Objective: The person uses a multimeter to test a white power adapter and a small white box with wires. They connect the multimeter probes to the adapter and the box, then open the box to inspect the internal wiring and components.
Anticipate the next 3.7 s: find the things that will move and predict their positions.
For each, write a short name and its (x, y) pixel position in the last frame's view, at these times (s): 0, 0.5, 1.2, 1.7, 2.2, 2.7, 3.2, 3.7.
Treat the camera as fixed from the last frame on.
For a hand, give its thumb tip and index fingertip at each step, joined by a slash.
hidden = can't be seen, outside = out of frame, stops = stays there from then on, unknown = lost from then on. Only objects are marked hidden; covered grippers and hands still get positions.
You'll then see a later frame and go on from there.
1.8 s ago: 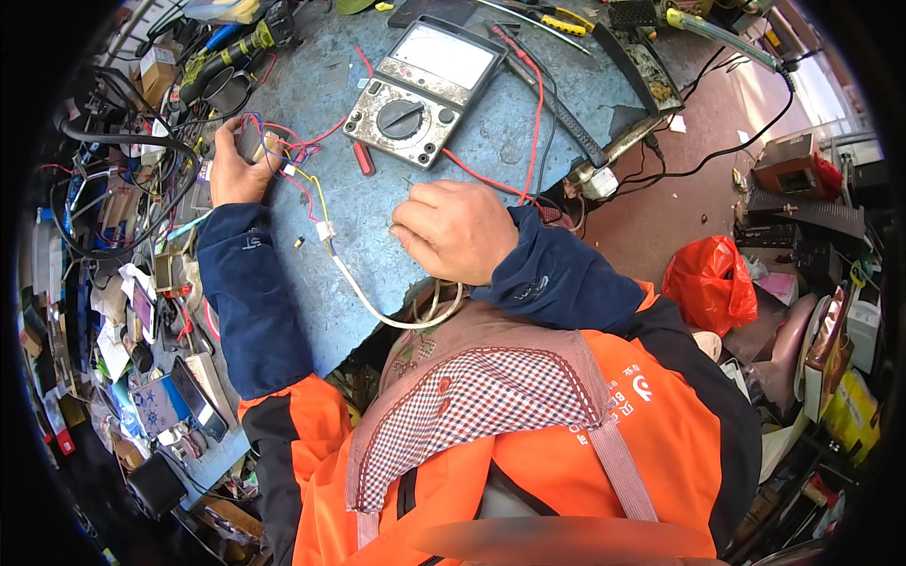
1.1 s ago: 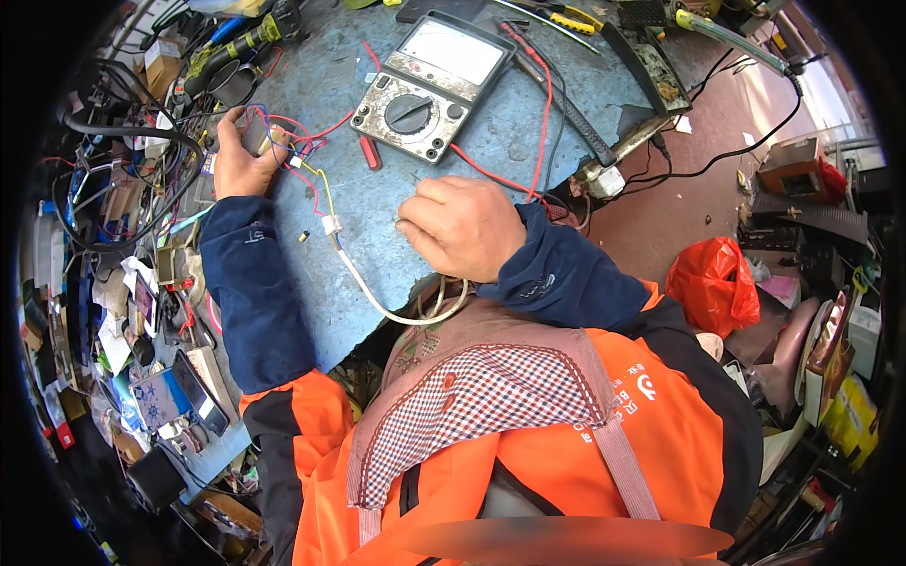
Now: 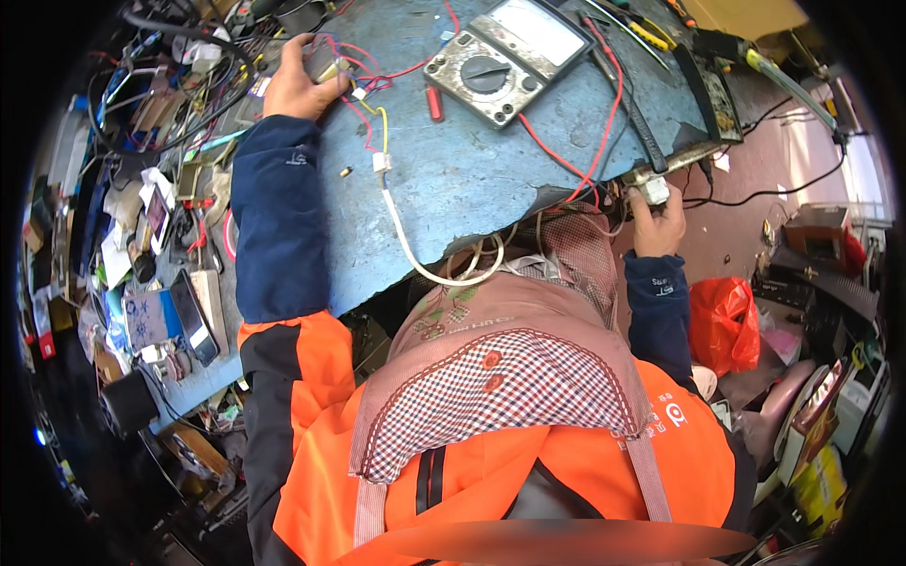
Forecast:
white power cord with plug: (481, 272) (504, 261) (527, 245) (510, 248) (499, 254) (521, 230) (485, 250) (406, 305)
left hand: (349, 73)/(309, 38) (352, 74)/(318, 37) (303, 63)/(268, 59) (385, 159)/(382, 171) (367, 167)/(366, 169) (394, 205)/(377, 206) (371, 177)/(414, 167) (357, 311)/(361, 227)
right hand: (634, 190)/(651, 182) (671, 231)/(671, 225) outside (374, 70)/(361, 67) (365, 95)/(327, 56) (551, 21)/(564, 16) (513, 122)/(517, 96) (541, 240)/(553, 177)

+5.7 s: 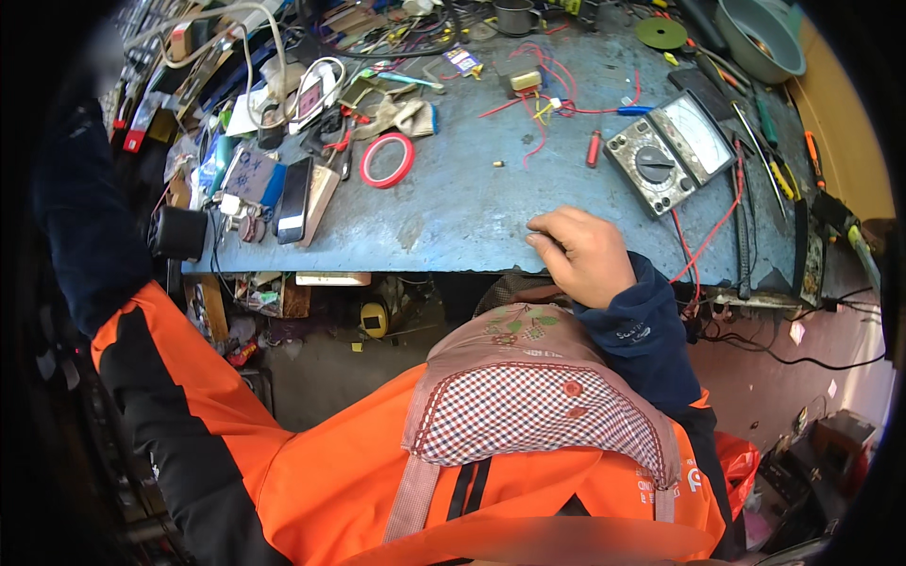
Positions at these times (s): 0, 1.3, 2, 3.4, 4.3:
small transformer with red coil and wires: (521, 78) (514, 67) (540, 140) (546, 126) (550, 129)
white power cord with plug: (241, 50) (354, 110) stops
right hand: (535, 240)/(536, 231) (580, 120)/(582, 111) (568, 129)/(562, 123) (559, 169)/(570, 115) (566, 170)/(572, 113)

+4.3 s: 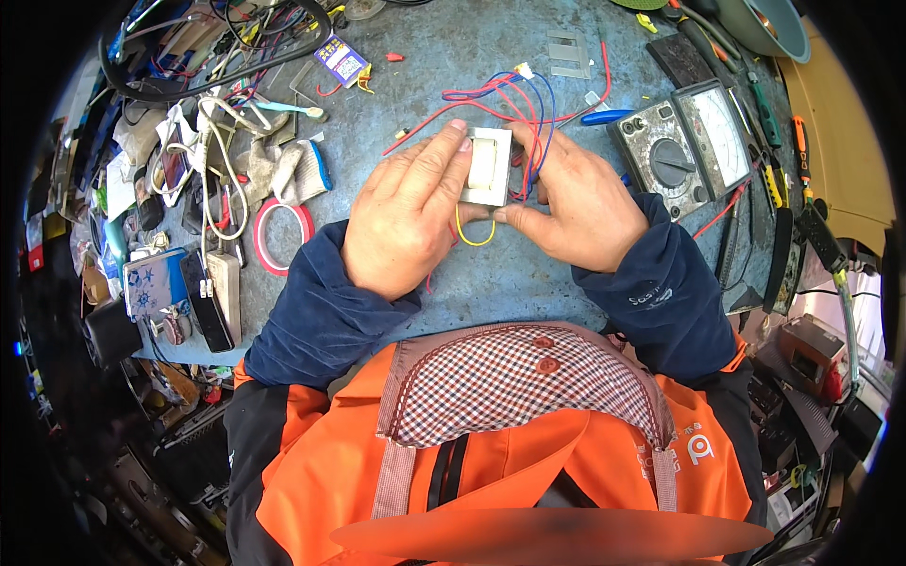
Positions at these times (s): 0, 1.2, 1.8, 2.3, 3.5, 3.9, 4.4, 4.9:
small transformer with red coil and wires: (487, 167) (465, 131) (464, 129) (461, 126) (480, 148) (478, 153) (473, 160) (492, 157)
small red-handled screwdriver: hidden (513, 184) (500, 168) (494, 164) (582, 195) hidden hidden hidden
left hand: (466, 215)/(470, 145) (482, 164)/(451, 107) (482, 161)/(450, 110) (478, 159)/(453, 111) (462, 123)/(460, 130) (460, 136)/(451, 161) (441, 147)/(438, 166) (352, 121)/(375, 124)
right hand: (511, 211)/(512, 126) (540, 209)/(544, 185) (518, 210)/(522, 184) (517, 214)/(516, 191) (599, 203)/(590, 175) (493, 207)/(499, 114) (495, 202)/(490, 126) (512, 195)/(502, 121)

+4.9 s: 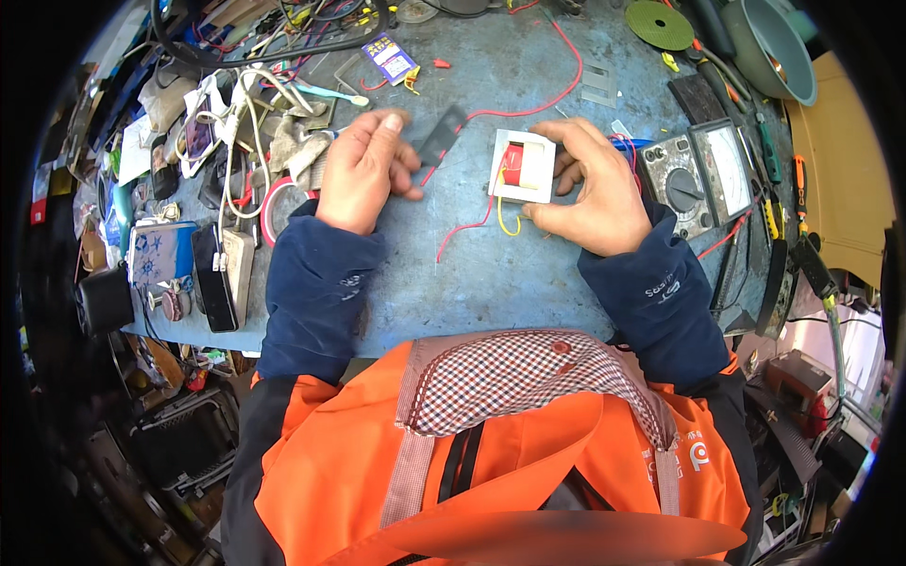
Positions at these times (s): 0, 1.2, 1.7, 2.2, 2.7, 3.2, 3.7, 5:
small transformer with red coil and wires: (522, 167) (503, 173) (517, 174) (505, 165) (481, 140) (468, 166) (465, 162) (461, 164)
small red-handled screwdriver: hidden hidden hidden hidden hidden hidden (535, 203) (508, 183)
E-shaped metal lamination: (442, 134) (451, 110) (451, 110) (451, 110) hidden hidden hidden hidden
left hand: (392, 116)/(411, 123) (473, 214)/(493, 133) (431, 123)/(416, 57) (498, 197)/(494, 122) (492, 169)/(450, 129) (477, 208)/(479, 117) (475, 204)/(481, 118) (468, 205)/(483, 118)
right hand: (537, 205)/(535, 135) (530, 220)/(527, 137) (530, 218)/(542, 151) (551, 163)/(532, 142) (598, 129)/(588, 101) (580, 135)/(577, 119) (557, 213)/(554, 198) (535, 199)/(528, 188)

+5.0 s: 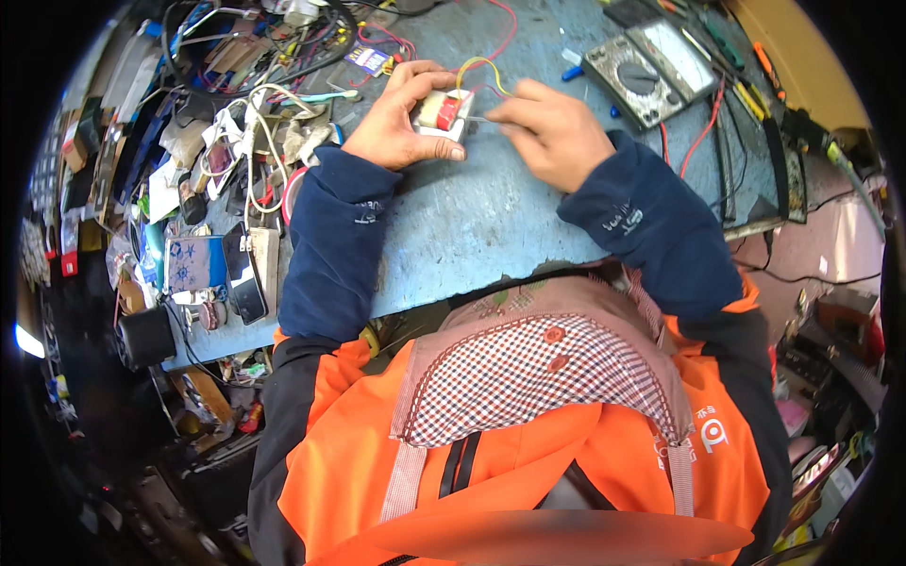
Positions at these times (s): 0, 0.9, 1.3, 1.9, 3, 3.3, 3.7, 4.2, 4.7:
small transformer with red coil and wires: (443, 115) (492, 102) (486, 104) (486, 101) (482, 110) (485, 110) (490, 112) (493, 123) (496, 126)
small red-handled screwdriver: (487, 120) hidden hidden hidden (525, 65) stops
E-shaped metal lamination: hidden (402, 92) (442, 16) stops
left hand: (462, 154)/(455, 80) (389, 85)/(388, 104) (432, 70)/(425, 28) (474, 143)/(472, 75) (459, 155)/(468, 88) (457, 83)/(435, 10) (469, 156)/(471, 91) (466, 164)/(470, 102) (466, 169)/(472, 106)
right hand: (515, 128)/(504, 119) (505, 135)/(509, 66) (505, 144)/(512, 82) (514, 141)/(513, 84) (559, 103)/(553, 49) (518, 136)/(513, 82) (512, 148)/(509, 85) (519, 157)/(521, 102) (525, 158)/(525, 107)

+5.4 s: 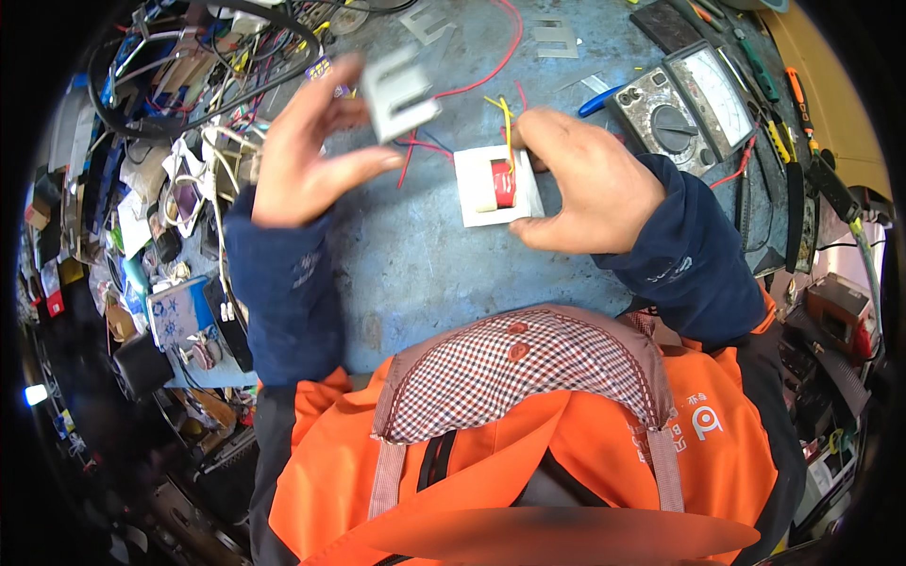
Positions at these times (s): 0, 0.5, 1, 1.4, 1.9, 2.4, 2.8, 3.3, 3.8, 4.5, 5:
small transformer with red coil and wires: (495, 185) (502, 193) (474, 180) (485, 174) (488, 173) (479, 178) (481, 181) (432, 152) (435, 154) (458, 138) (471, 124)
E-shaped metal lamination: (398, 93) (461, 55) (461, 55) (461, 55) (461, 55) (461, 55) (461, 55) hidden hidden hidden hidden
E-shaped metal lamination: hidden hidden hidden hidden (524, 172) (559, 53) (536, 27) hidden hidden hidden hidden
stack of E-shaped metal laminations: hidden hidden hidden hidden hidden hidden hidden (529, 85) (545, 36) hidden hidden
E-shaped metal lamination: hidden hidden hidden hidden hidden hidden hidden (406, 152) (413, 156) (352, 58) (392, 46)
left hand: (400, 167)/(360, 58) (469, 233)/(471, 156) (450, 222)/(450, 145) (420, 212)/(422, 140) (463, 224)/(463, 130) (455, 217)/(457, 141) (463, 218)/(467, 149) (403, 190)/(400, 126) (416, 195)/(420, 125) (397, 124)/(332, 27) (406, 153)/(386, 70)
right hand: (525, 215)/(525, 152) (535, 221)/(535, 157) (532, 174)/(539, 93) (516, 207)/(510, 140) (518, 204)/(517, 143) (566, 119)/(588, 42) (510, 211)/(510, 151) (541, 126)/(568, 65) (470, 187)/(456, 117) (487, 170)/(487, 104) (494, 159)/(495, 90)

